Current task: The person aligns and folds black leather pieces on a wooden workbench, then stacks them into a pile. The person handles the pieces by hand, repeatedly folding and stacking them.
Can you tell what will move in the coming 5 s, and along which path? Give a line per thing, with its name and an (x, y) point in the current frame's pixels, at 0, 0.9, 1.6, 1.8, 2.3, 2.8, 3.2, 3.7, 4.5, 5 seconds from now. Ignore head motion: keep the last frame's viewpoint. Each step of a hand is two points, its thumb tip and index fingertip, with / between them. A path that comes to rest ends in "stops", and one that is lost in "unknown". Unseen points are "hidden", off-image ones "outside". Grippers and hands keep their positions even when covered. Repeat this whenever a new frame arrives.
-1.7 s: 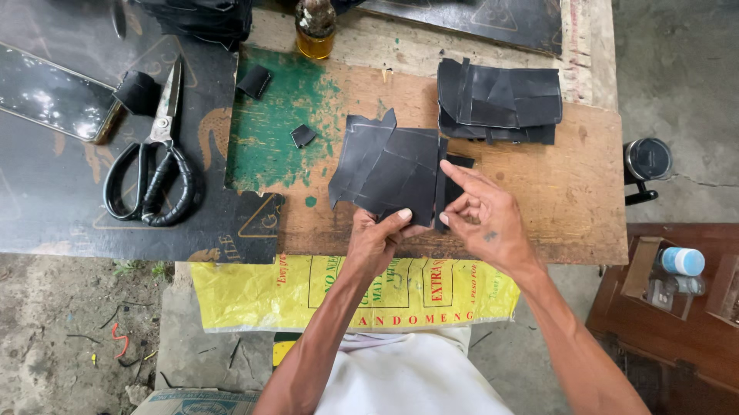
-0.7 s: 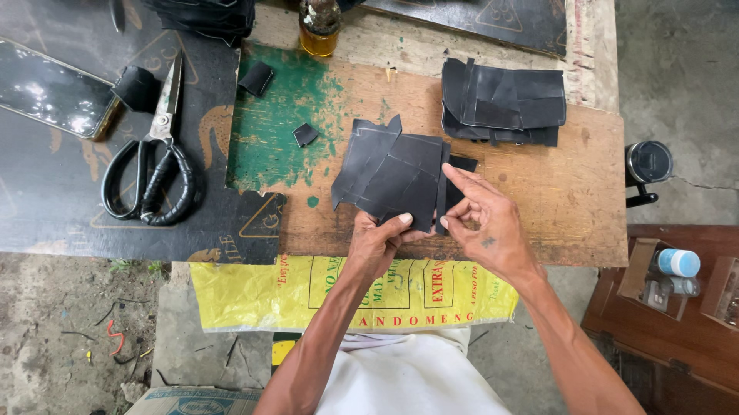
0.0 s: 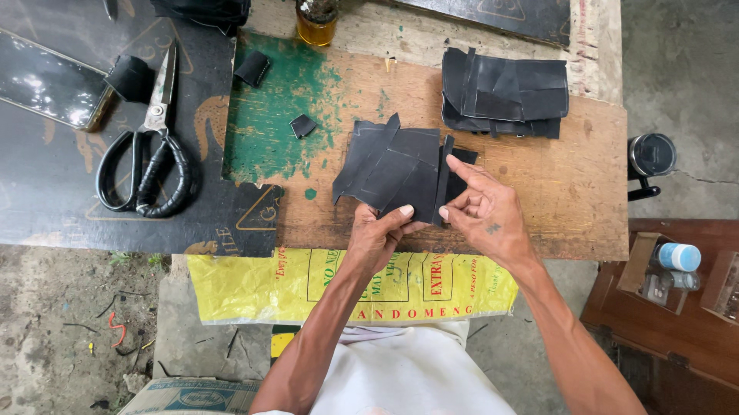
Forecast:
large black leather patchwork piece: (389, 169) (391, 168) (389, 167) (388, 166) (390, 171) (381, 160) (390, 165) (368, 159) (372, 162) (387, 169)
left hand: (407, 207)/(406, 187) (409, 208)/(412, 188) (410, 207)/(414, 188) (409, 207)/(413, 190) (409, 210)/(412, 192) (401, 200)/(400, 182) (412, 207)/(410, 192) (409, 191)/(404, 171) (400, 194)/(404, 179) (413, 209)/(412, 190)
right hand: (445, 212)/(451, 158) (445, 211)/(454, 155) (445, 209)/(456, 155) (443, 208)/(454, 154) (457, 184)/(463, 136) (483, 181)/(485, 156) (472, 170)/(479, 155) (451, 212)/(458, 202) (446, 214)/(445, 181) (448, 209)/(445, 172)

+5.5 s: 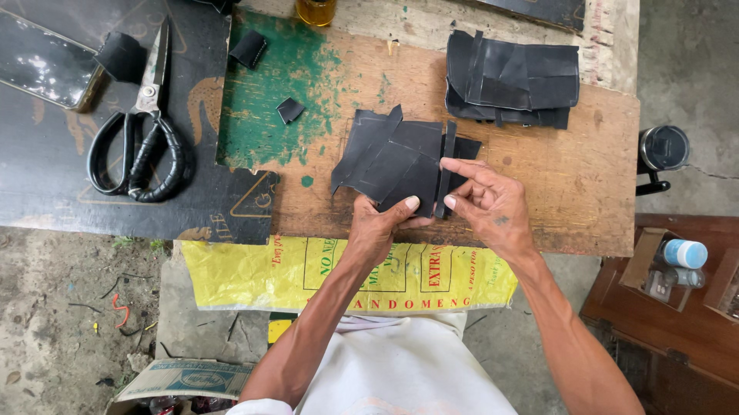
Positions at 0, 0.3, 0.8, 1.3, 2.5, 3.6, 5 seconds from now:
narrow black leather strip: (446, 171) (447, 171) (454, 158) (450, 159) (446, 164) (442, 165) (448, 163)

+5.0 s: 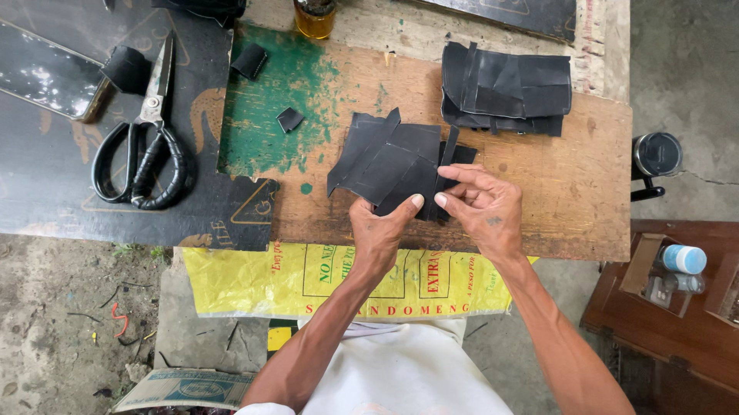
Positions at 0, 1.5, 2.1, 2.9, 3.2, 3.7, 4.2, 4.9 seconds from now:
large black leather patchwork piece: (387, 161) (383, 203) (370, 211) (369, 217) (376, 217) (374, 218) (381, 219) (383, 217)
narrow black leather strip: (445, 169) (431, 192) (428, 197) (426, 205) (432, 208) (429, 209) hidden hidden
left hand: (418, 199)/(410, 184) (397, 195)/(409, 162) (396, 209)/(438, 182) (400, 219)/(438, 191) (404, 214)/(446, 183) (401, 214)/(443, 185) (404, 211)/(439, 172) (413, 200)/(442, 166)
right hand: (440, 197)/(443, 170) (436, 224)/(437, 191) (435, 214)/(433, 186) (429, 223)/(427, 192) (435, 214)/(433, 185) (432, 217)/(431, 188) (437, 216)/(431, 188) (438, 209)/(439, 182)

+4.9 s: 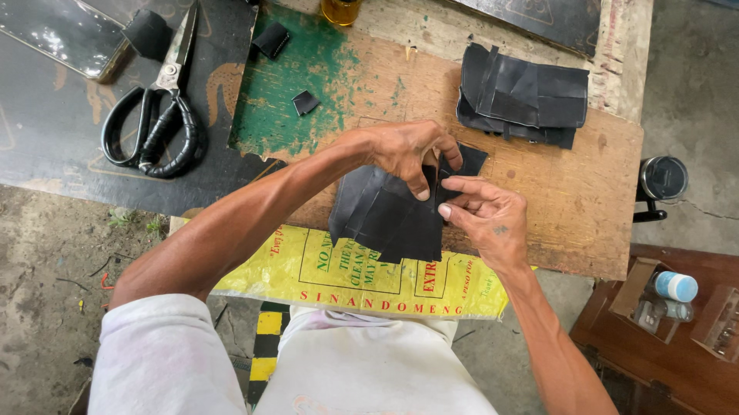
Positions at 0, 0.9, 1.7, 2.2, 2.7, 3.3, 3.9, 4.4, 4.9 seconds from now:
left hand: (418, 198)/(451, 167) (419, 196)/(449, 163) (416, 198)/(446, 160) (418, 198)/(445, 163) (416, 200)/(444, 163) (421, 195)/(446, 168) (424, 196)/(443, 171) (429, 185)/(446, 163) (433, 178)/(447, 152)
right hand: (442, 209)/(446, 183) (438, 215)/(443, 185) (440, 207)/(442, 186) (441, 207)/(443, 186) (437, 208)/(441, 187) (441, 196)/(452, 173) (436, 199)/(451, 175) (443, 199)/(439, 201) (441, 203)/(437, 203)

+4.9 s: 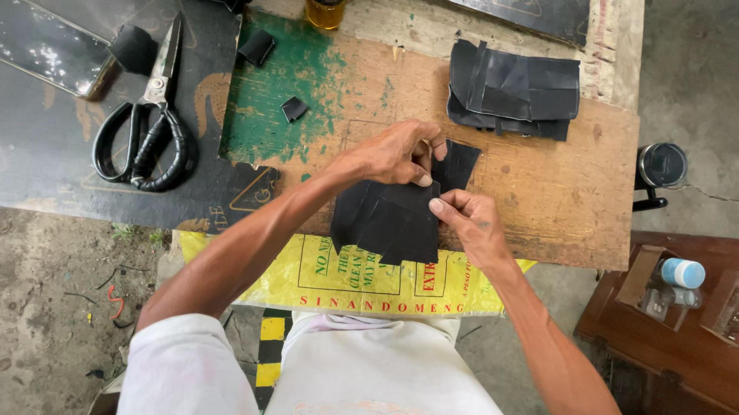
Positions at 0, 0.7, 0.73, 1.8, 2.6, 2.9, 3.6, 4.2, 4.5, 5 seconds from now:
large black leather patchwork piece: (387, 219) (430, 142) (429, 145) (394, 144) (344, 154) (349, 158) (359, 147) (369, 146) stops
small black leather patchwork piece: (456, 169) (456, 169) (456, 169) (456, 169) (445, 177) (433, 214) (447, 176) (448, 173) stops
left hand: (427, 177)/(439, 150) (395, 190)/(405, 165) (400, 189)/(406, 162) (416, 173)/(401, 158) (360, 178)/(350, 164) (382, 192)/(374, 175) (394, 180)/(391, 159) (397, 195)/(388, 172) (388, 189)/(382, 175) (386, 200)/(374, 188)
right hand: (437, 201)/(433, 201) (490, 150)/(483, 151) (486, 149)/(479, 151) (433, 175)/(434, 190) (417, 201)/(438, 164) (418, 267)/(430, 220) (448, 199)/(451, 175) (439, 195)/(442, 170) (440, 194)/(441, 169) (443, 191)/(442, 170)

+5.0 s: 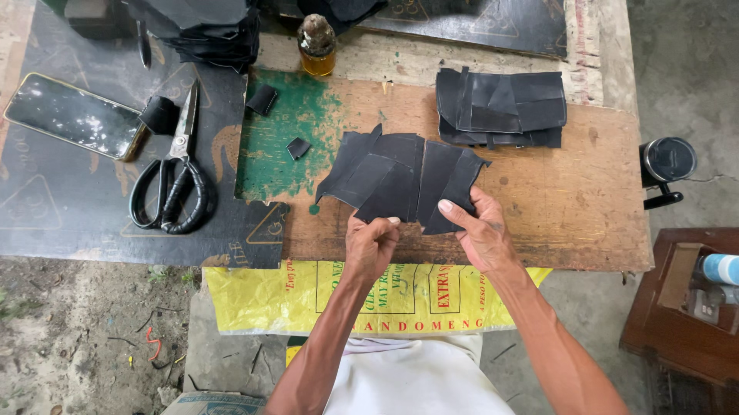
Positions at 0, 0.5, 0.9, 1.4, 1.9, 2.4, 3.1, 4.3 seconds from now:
left hand: (393, 220)/(380, 210) (394, 222)/(393, 207) (404, 223)/(403, 207) (411, 225)/(405, 209) (415, 229)/(404, 212) (417, 228)/(408, 216) (419, 229)/(409, 217) (420, 221)/(412, 212)
right hand: (445, 205)/(442, 186) (449, 211)/(446, 191) (453, 215)/(455, 195) (454, 215)/(456, 194) (451, 215)/(453, 193) (448, 218)/(453, 198) (437, 227)/(449, 206) (454, 212)/(495, 177)

